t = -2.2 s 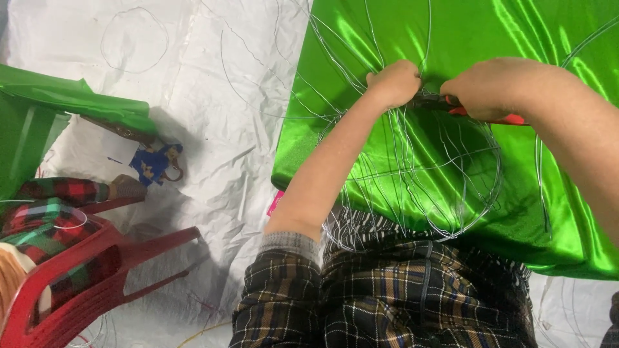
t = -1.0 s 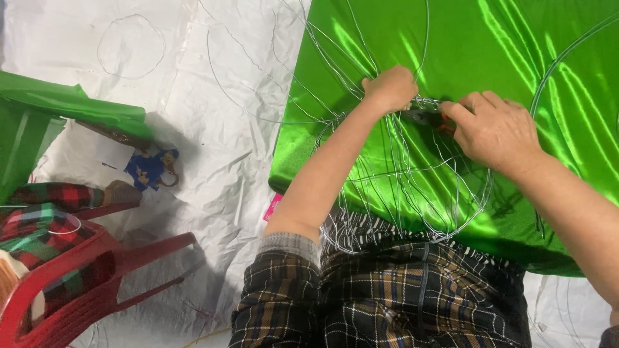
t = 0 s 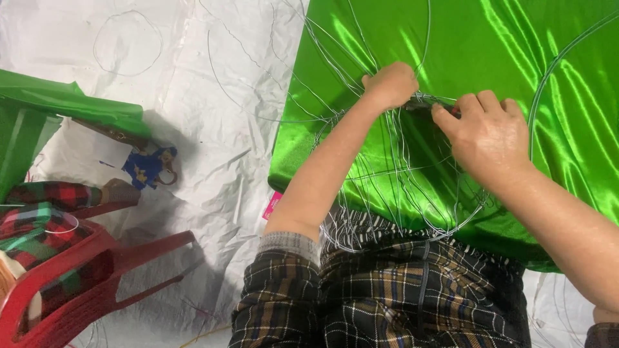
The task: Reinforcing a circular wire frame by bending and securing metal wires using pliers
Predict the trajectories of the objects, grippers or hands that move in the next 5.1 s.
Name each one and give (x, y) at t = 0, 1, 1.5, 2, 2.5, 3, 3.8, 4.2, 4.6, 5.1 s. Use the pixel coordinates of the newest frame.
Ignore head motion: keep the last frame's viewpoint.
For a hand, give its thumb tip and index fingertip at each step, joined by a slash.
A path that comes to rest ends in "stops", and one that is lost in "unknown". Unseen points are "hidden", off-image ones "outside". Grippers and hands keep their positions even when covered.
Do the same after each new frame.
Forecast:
red and black pliers: (451, 110) (454, 113) (447, 118) (430, 125) (468, 109) (447, 117) (451, 102) (448, 100) (446, 99) (443, 100)
left hand: (410, 83)/(406, 97) (414, 84)/(404, 97) (409, 85)/(402, 100) (411, 86)/(406, 103) (410, 81)/(403, 100) (410, 81)/(404, 98) (402, 77)/(403, 92) stops
right hand: (456, 116)/(442, 105) (449, 112)/(446, 101) (443, 148)/(448, 95) (437, 120)/(439, 90) (484, 114)/(499, 115) (448, 143)/(457, 131) (467, 114)/(474, 111) (462, 117)/(470, 105) (458, 116)/(466, 98) (460, 112)/(474, 97)

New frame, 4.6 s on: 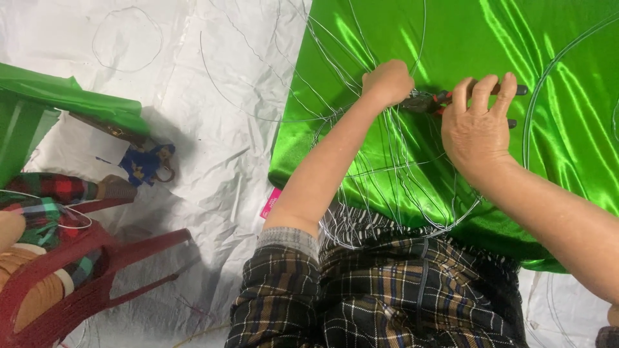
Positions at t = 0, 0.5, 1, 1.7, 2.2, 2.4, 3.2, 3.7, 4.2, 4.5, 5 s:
red and black pliers: (447, 102) (444, 103) (445, 104) (476, 122) (444, 169) (442, 166) (443, 167) (441, 173) (439, 173) (435, 170) (433, 179)
circular wire frame: (399, 166) (397, 165) (400, 167) (402, 166) (412, 170) stops
single long wire strand: (425, 25) (422, 28) (418, 29) (425, 31) (407, 19) (369, 44) (338, 178) (324, 181) (325, 195) (327, 204) (286, 197)
left hand: (403, 82)/(401, 96) (401, 79)/(402, 94) (404, 79)/(401, 95) (415, 76)/(412, 84) (407, 54)/(408, 48) (421, 85)/(417, 81) (427, 135)/(419, 139) (423, 142)/(414, 145) (420, 147)/(413, 152) (417, 145)/(414, 150) (420, 142)/(413, 149)
right hand: (458, 119)/(467, 102) (461, 115)/(474, 101) (462, 114)/(475, 107) (489, 139)/(498, 149) (462, 211)/(443, 173) (453, 210)/(439, 170) (428, 200)/(440, 203) (428, 208)/(435, 156) (432, 200)/(447, 145) (434, 188)/(457, 136) (435, 205)/(425, 162)

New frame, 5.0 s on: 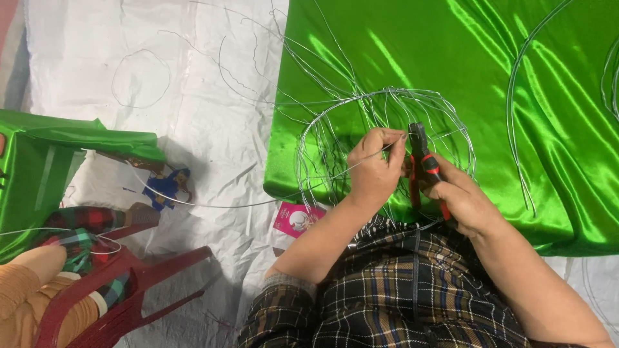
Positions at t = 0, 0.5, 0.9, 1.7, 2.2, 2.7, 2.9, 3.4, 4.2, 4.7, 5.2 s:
red and black pliers: (425, 168) (423, 166) (434, 167) (423, 175) (422, 172) (424, 171) (425, 174) (419, 166) (433, 187) (430, 186) (413, 191)
single long wire strand: (280, 199) (303, 179) (301, 164) (308, 172) (314, 210) (277, 237) (263, 256) (268, 253) (383, 33) (385, 36) (388, 31)
left hand: (403, 133)/(396, 141) (391, 138)/(384, 139) (396, 143)/(387, 144) (400, 146)/(390, 148) (396, 140)/(393, 144) (396, 141)/(393, 145) (404, 152)/(400, 152) (395, 152)/(392, 155) (384, 72)/(387, 74) (392, 74)/(388, 75) (392, 75)/(389, 78)
right hand: (428, 194)/(416, 153) (442, 195)/(424, 154) (463, 196)/(438, 152) (443, 208)/(430, 160) (431, 202)/(427, 156) (431, 198)/(427, 157) (428, 197)/(423, 153) (428, 196)/(425, 146) (435, 201)/(416, 180) (429, 200)/(413, 171) (411, 204)/(394, 165)

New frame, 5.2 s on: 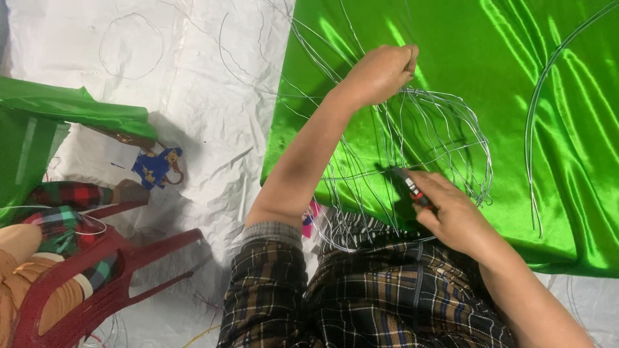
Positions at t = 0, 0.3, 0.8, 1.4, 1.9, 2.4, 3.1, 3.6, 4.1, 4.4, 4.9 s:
red and black pliers: (420, 196) (411, 198) (423, 177) (460, 145) (449, 101) (440, 85) (440, 86) (437, 84) (430, 93) (438, 89) (452, 90)
circular wire frame: (404, 168) (404, 168) (404, 168) (396, 172) (391, 171) (386, 169) (386, 169) (390, 168) (391, 168) (390, 168) (398, 169)
single long wire strand: (408, 24) (406, 20) (408, 16) (389, 14) (388, 15) (392, 16) (392, 15) (388, 13) (388, 16) (386, 19) (385, 23)
left hand: (407, 72)/(404, 76) (404, 72)/(402, 76) (407, 73)/(406, 70) (403, 71)/(403, 71) (405, 72)/(409, 68) (406, 75)/(407, 73) (404, 75)/(409, 54) (403, 72)/(408, 53) (400, 72)/(407, 60) stops
right hand: (417, 209)/(403, 168) (417, 216)/(403, 177) (424, 188)/(408, 159) (460, 164)/(440, 114) (442, 118)/(441, 81) (462, 115)/(424, 67) (459, 112)/(424, 70) (450, 112)/(412, 71) (439, 93)/(430, 66) (452, 109)/(424, 64) (471, 113)/(436, 64)

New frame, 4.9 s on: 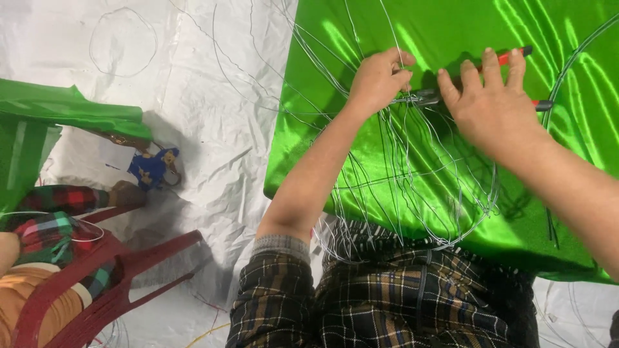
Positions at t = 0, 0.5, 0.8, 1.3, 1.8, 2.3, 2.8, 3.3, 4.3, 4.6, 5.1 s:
red and black pliers: (458, 92) (454, 91) (451, 93) (453, 91) (445, 90) (441, 88) (442, 94) (441, 97) (437, 99) stops
single long wire strand: (390, 23) (391, 24) (390, 24) (390, 24) (389, 20) (390, 20) (391, 21) (382, 25) (382, 29) (381, 33) (376, 31)
left hand: (405, 75)/(410, 63) (408, 74)/(411, 68) (409, 74)/(411, 68) (405, 73)/(411, 67) (407, 74)/(410, 67) (406, 76)/(411, 71) (408, 75)/(409, 75) (406, 78)/(405, 79) (402, 79)/(402, 81) stops
right hand: (477, 115)/(442, 66) (459, 110)/(438, 70) (457, 115)/(436, 71) (458, 113)/(441, 71) (452, 114)/(435, 68) (455, 117)/(419, 78) (466, 112)/(439, 68) (463, 110)/(446, 71) (459, 113)/(436, 76) (463, 112)/(440, 81) (467, 115)/(449, 90)

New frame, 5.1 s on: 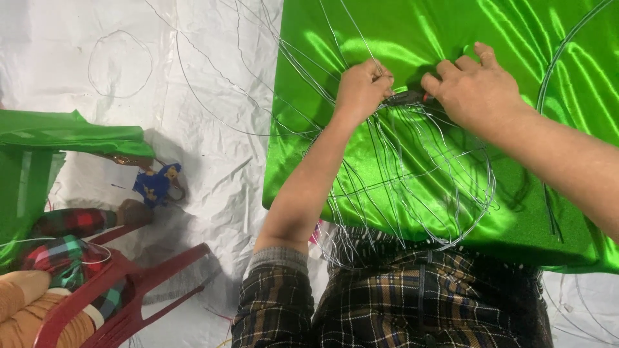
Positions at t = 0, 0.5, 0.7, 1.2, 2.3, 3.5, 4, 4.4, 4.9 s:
right hand: (456, 106)/(436, 82) (457, 116)/(438, 86) (460, 116)/(429, 83) (457, 100)/(429, 71) (447, 108)/(416, 77) (434, 103)/(425, 64) (447, 105)/(424, 66) (453, 102)/(434, 85) (449, 108)/(429, 77)

